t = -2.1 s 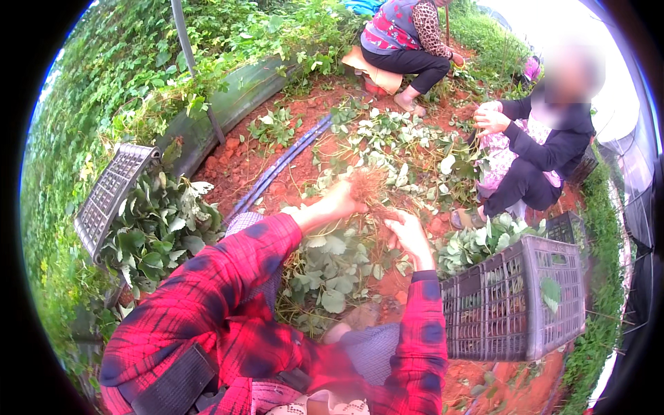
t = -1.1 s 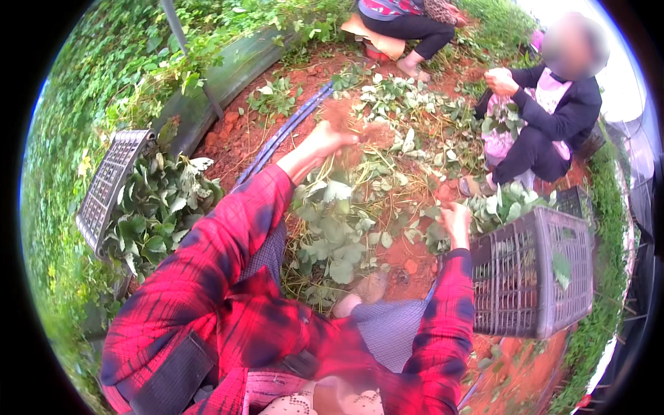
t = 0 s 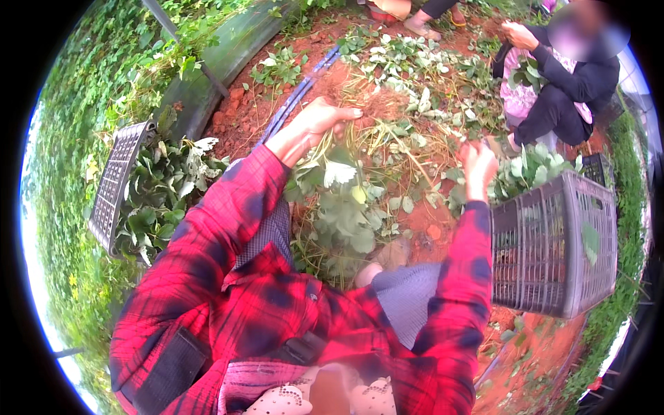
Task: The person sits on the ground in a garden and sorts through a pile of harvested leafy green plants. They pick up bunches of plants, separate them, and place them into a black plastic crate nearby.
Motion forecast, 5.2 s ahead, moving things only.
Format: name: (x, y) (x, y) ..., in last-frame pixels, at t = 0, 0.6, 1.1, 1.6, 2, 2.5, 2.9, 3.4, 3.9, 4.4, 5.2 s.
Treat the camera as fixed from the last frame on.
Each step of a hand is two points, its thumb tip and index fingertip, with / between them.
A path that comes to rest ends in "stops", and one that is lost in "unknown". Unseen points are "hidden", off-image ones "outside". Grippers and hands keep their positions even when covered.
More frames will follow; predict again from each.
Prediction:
bunch of strawberry seedlings with roots: (348, 145) (350, 149) (361, 160) (338, 139) (349, 142) (363, 148) (367, 142) (349, 149) (352, 157) (309, 135) (289, 124)
left hand: (361, 115)/(359, 117) (373, 123)/(371, 119) (381, 124)/(387, 108) (353, 94)/(347, 87) (367, 107)/(364, 92) (382, 118)/(375, 112) (381, 105)/(380, 99) (375, 115)/(376, 101) (380, 129)/(383, 99) (327, 97)/(320, 101) (302, 84)/(296, 87)
right hand: (464, 145)/(464, 145) (378, 133)/(379, 129) (393, 139)/(390, 140) (452, 185)/(458, 178) (403, 121)/(405, 112) (417, 126)/(418, 128) (469, 157)/(485, 145) (420, 126)/(428, 107) (430, 132)/(431, 128) (375, 136)/(378, 132) (316, 239)/(319, 233)

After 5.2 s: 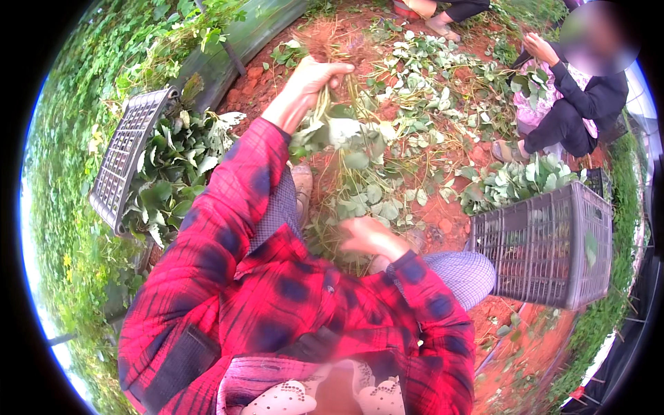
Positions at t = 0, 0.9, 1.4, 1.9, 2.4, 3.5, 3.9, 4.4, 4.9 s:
bunch of strawberry seedlings with roots: (332, 106) (351, 128) (371, 136) (403, 153) (404, 150) (384, 160) (382, 162) (372, 156) (378, 154)
left hand: (351, 68)/(344, 70) (378, 94)/(374, 95) (404, 116)/(393, 117) (436, 143)/(436, 93) (444, 134)/(436, 130) (418, 121)/(413, 126) (420, 134)/(416, 129) (406, 127)/(399, 126) (405, 125)/(394, 126)
right hand: (345, 223)/(347, 217) (373, 125)/(376, 112) (392, 145)/(381, 129) (422, 145)/(421, 138) (427, 149)/(424, 144) (432, 143)/(424, 141) (436, 149)/(431, 144) (435, 142)/(430, 129) (428, 143)/(428, 140)

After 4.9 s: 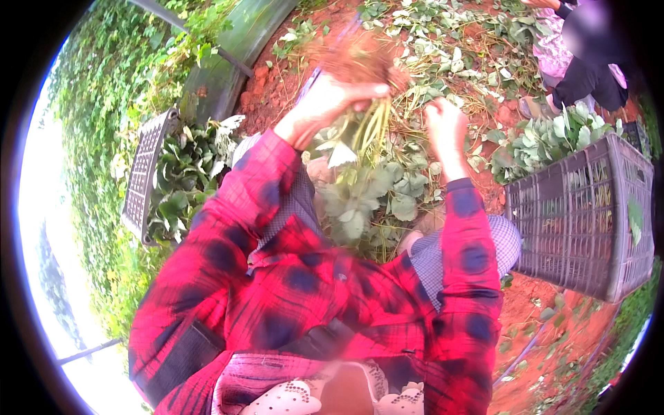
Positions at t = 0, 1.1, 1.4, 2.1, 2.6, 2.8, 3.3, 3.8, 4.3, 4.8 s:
bunch of strawberry seedlings with roots: (361, 130) (364, 136) (367, 116) (352, 111) (294, 100) (281, 108) (338, 119) (360, 123) (318, 118) (339, 123)
left hand: (384, 92)/(373, 96) (387, 100)/(377, 107) (390, 86)/(387, 77) (369, 67)/(367, 64) (251, 35)/(274, 33) (231, 42)/(264, 34) (322, 42)/(342, 55) (351, 60)/(369, 70) (303, 38)/(335, 45) (339, 50)/(371, 58)
right hand: (432, 108)/(433, 106) (403, 115)/(399, 115) (435, 118)/(438, 118) (411, 98)/(410, 103) (475, 111)/(467, 110) (453, 110)/(449, 108) (384, 96)/(372, 92) (414, 108)/(409, 103) (440, 109)/(439, 105) (369, 83)/(367, 82)

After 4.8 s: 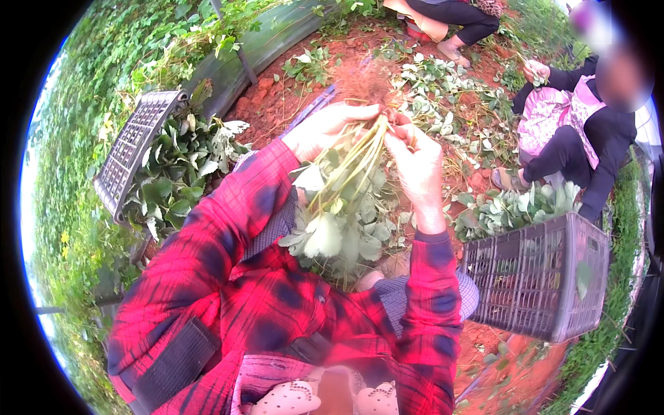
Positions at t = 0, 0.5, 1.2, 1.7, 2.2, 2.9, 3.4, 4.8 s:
bunch of strawberry seedlings with roots: (351, 164) (358, 147) (345, 139) (334, 117) (327, 103) (319, 97) (307, 116) (294, 129)
left hand: (373, 101)/(394, 116) (388, 110)/(389, 109) (383, 109)/(380, 94) (353, 71)/(348, 73) (313, 52)/(315, 56) (294, 48)/(294, 57) (310, 96)/(318, 63) (324, 75)/(322, 64)
right hand: (389, 138)/(386, 136) (411, 150)/(418, 142) (423, 145)/(420, 142) (445, 165)/(443, 164) (422, 194)/(423, 192) (416, 186)/(417, 185) (454, 187)/(454, 186) (473, 231)/(478, 235)

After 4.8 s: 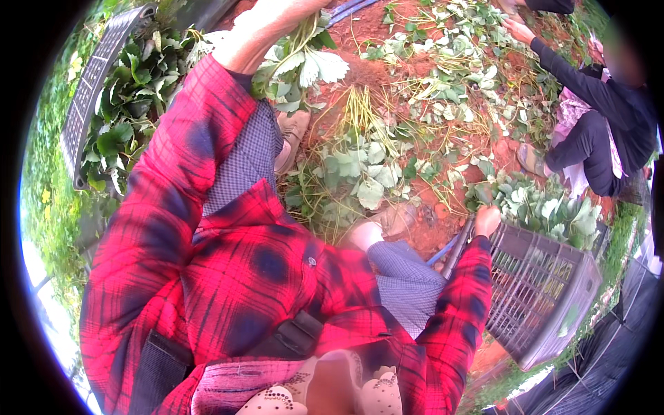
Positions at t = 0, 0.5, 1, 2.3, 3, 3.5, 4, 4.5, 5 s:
bunch of strawberry seedlings with roots: (303, 47) (314, 55) (324, 59) (342, 81) (358, 103) (349, 107) (330, 102) (292, 106) (295, 112)
leafy strawberry seedling clump: (360, 143) (360, 143) (360, 143) (390, 135) (381, 161) (374, 154) (370, 144) (401, 182) (390, 137)
left hand: outside outside outside (394, 45)/(392, 40) (400, 75)/(401, 72) (393, 80)/(388, 79) (369, 73)/(362, 74) (332, 23)/(336, 27) (346, 30)/(351, 35)
right hand: (484, 205)/(487, 210) (570, 150)/(565, 145) (460, 216)/(472, 205) (415, 108)/(413, 101) (440, 126)/(440, 123) (398, 100)/(407, 93) (410, 99)/(419, 90) (443, 163)/(447, 170) (422, 78)/(454, 53)

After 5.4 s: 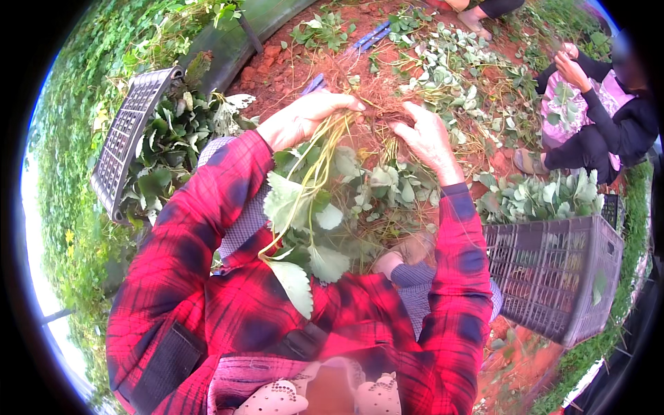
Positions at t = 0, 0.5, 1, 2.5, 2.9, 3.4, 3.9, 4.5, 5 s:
bunch of strawberry seedlings with roots: (316, 171) (324, 174) (336, 182) (302, 172) (299, 162) (300, 165) (334, 166) (347, 163) (347, 173)
left hand: (359, 105)/(361, 108) (370, 112)/(370, 114) (379, 125)/(377, 119) (354, 105)/(355, 107) (352, 109)/(347, 116) (362, 102)/(361, 102) (378, 101)/(377, 92) (382, 102)/(377, 79) (400, 116)/(396, 111)
right hand: (394, 126)/(399, 105) (407, 119)/(412, 113) (421, 119)/(424, 116) (452, 151)/(456, 145) (399, 130)/(413, 110) (444, 178)/(442, 183) (413, 115)/(383, 133) (373, 131)/(375, 133) (413, 149)/(405, 147)

